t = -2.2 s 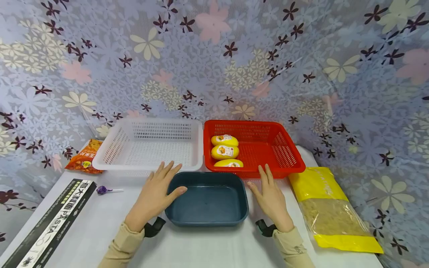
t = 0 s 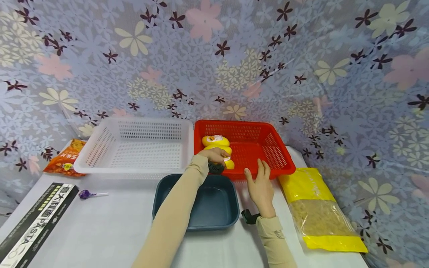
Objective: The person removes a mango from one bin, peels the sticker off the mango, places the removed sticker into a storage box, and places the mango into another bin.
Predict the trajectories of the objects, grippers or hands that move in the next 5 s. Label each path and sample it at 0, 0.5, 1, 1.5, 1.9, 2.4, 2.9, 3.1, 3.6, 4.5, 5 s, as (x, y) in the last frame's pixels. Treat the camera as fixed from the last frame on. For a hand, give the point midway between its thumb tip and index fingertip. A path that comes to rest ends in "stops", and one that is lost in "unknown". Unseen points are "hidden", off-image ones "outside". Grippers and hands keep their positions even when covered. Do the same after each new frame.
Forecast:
yellow mango: (225, 163) (223, 155) (221, 163) (213, 199) (211, 233) (203, 254) (202, 252) (200, 250) (198, 251) (199, 249) (197, 252)
white printed fruit sticker: (227, 159) (225, 151) (220, 161) (208, 199) (206, 235) (201, 254) (201, 251) (201, 249) (200, 251) (202, 248) (203, 252)
left hand: (234, 161) (235, 153) (231, 164) (222, 199) (220, 235) (213, 251) (203, 247) (201, 246) (198, 251) (198, 254) (200, 248)
right hand: (257, 164) (257, 164) (257, 164) (257, 164) (257, 164) (257, 168) (248, 176) (237, 194) (212, 240) (207, 244) (205, 248)

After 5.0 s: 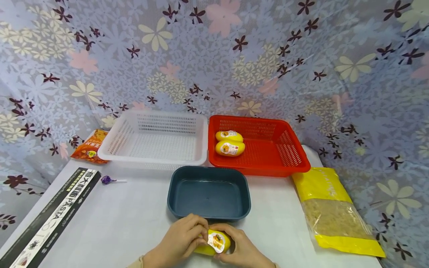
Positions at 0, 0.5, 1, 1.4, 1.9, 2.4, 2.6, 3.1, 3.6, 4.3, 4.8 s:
white printed fruit sticker: (215, 241) (214, 241) (199, 204) (189, 177) (186, 168) (193, 168) (191, 176) (195, 178) (197, 172) (195, 178) (192, 185)
left hand: (213, 237) (214, 240) (197, 202) (197, 163) (200, 165) (201, 170) (202, 171) (202, 168) (204, 172) (202, 172) (199, 178)

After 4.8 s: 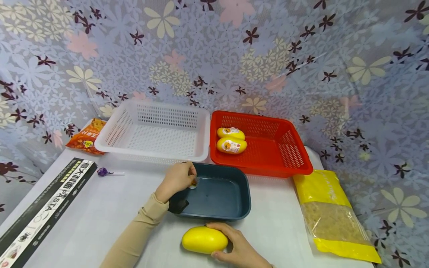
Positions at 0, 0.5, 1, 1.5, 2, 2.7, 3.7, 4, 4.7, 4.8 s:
yellow mango: (204, 240) (204, 239) (205, 240) (205, 240) (203, 233) (202, 198) (180, 146) (183, 152) (176, 150) (176, 150)
left hand: (200, 176) (198, 176) (206, 178) (156, 138) (133, 142) (132, 146) (133, 146) (133, 146) (134, 145) (137, 145)
right hand: (214, 235) (213, 236) (213, 236) (213, 236) (213, 226) (213, 196) (191, 146) (191, 149) (252, 155) (267, 153)

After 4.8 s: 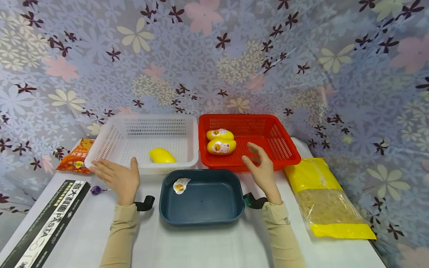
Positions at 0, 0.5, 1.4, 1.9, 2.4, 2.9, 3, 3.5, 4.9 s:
yellow mango: (222, 146) (222, 146) (222, 146) (224, 147) (227, 154) (236, 141) (235, 143) (222, 160) (216, 251)
white printed fruit sticker: (221, 147) (221, 147) (221, 147) (223, 148) (230, 152) (236, 137) (236, 138) (221, 157) (213, 251)
left hand: (125, 157) (182, 137) (236, 131) (236, 138) (237, 151) (244, 139) (243, 139) (229, 157) (221, 248)
right hand: (252, 149) (296, 151) (290, 154) (292, 154) (291, 154) (291, 154) (290, 154) (289, 154) (288, 149)

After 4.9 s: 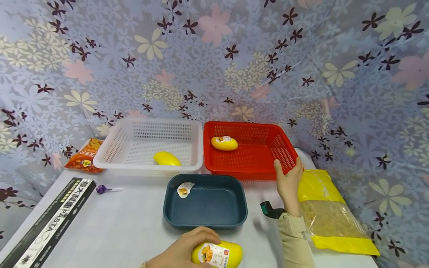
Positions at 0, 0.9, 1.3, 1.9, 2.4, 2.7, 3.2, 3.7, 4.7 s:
yellow mango: (217, 255) (208, 250) (208, 251) (206, 252) (207, 251) (206, 250) (207, 247) (205, 250) (203, 251)
white printed fruit sticker: (214, 255) (205, 252) (206, 254) (207, 255) (210, 256) (209, 255) (209, 250) (207, 242) (180, 203)
left hand: (223, 252) (213, 246) (208, 250) (208, 249) (209, 243) (209, 239) (202, 245) (203, 242) (187, 202)
right hand: (291, 158) (226, 210) (217, 234) (210, 247) (210, 247) (210, 246) (209, 246) stops

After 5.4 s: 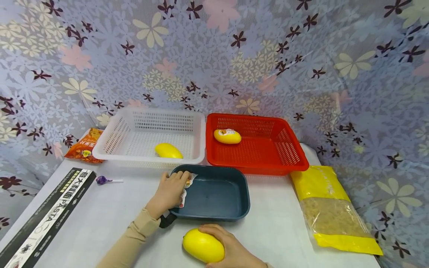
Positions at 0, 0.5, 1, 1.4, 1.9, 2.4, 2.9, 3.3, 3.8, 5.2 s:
yellow mango: (204, 246) (203, 247) (201, 244) (198, 184) (188, 142) (178, 140) (179, 150) (182, 149) stops
left hand: (192, 186) (146, 149) (128, 148) (125, 150) stops
right hand: (207, 242) (207, 242) (204, 240) (203, 183) (193, 142) (184, 141) (192, 142) (215, 154) (281, 148) (296, 157)

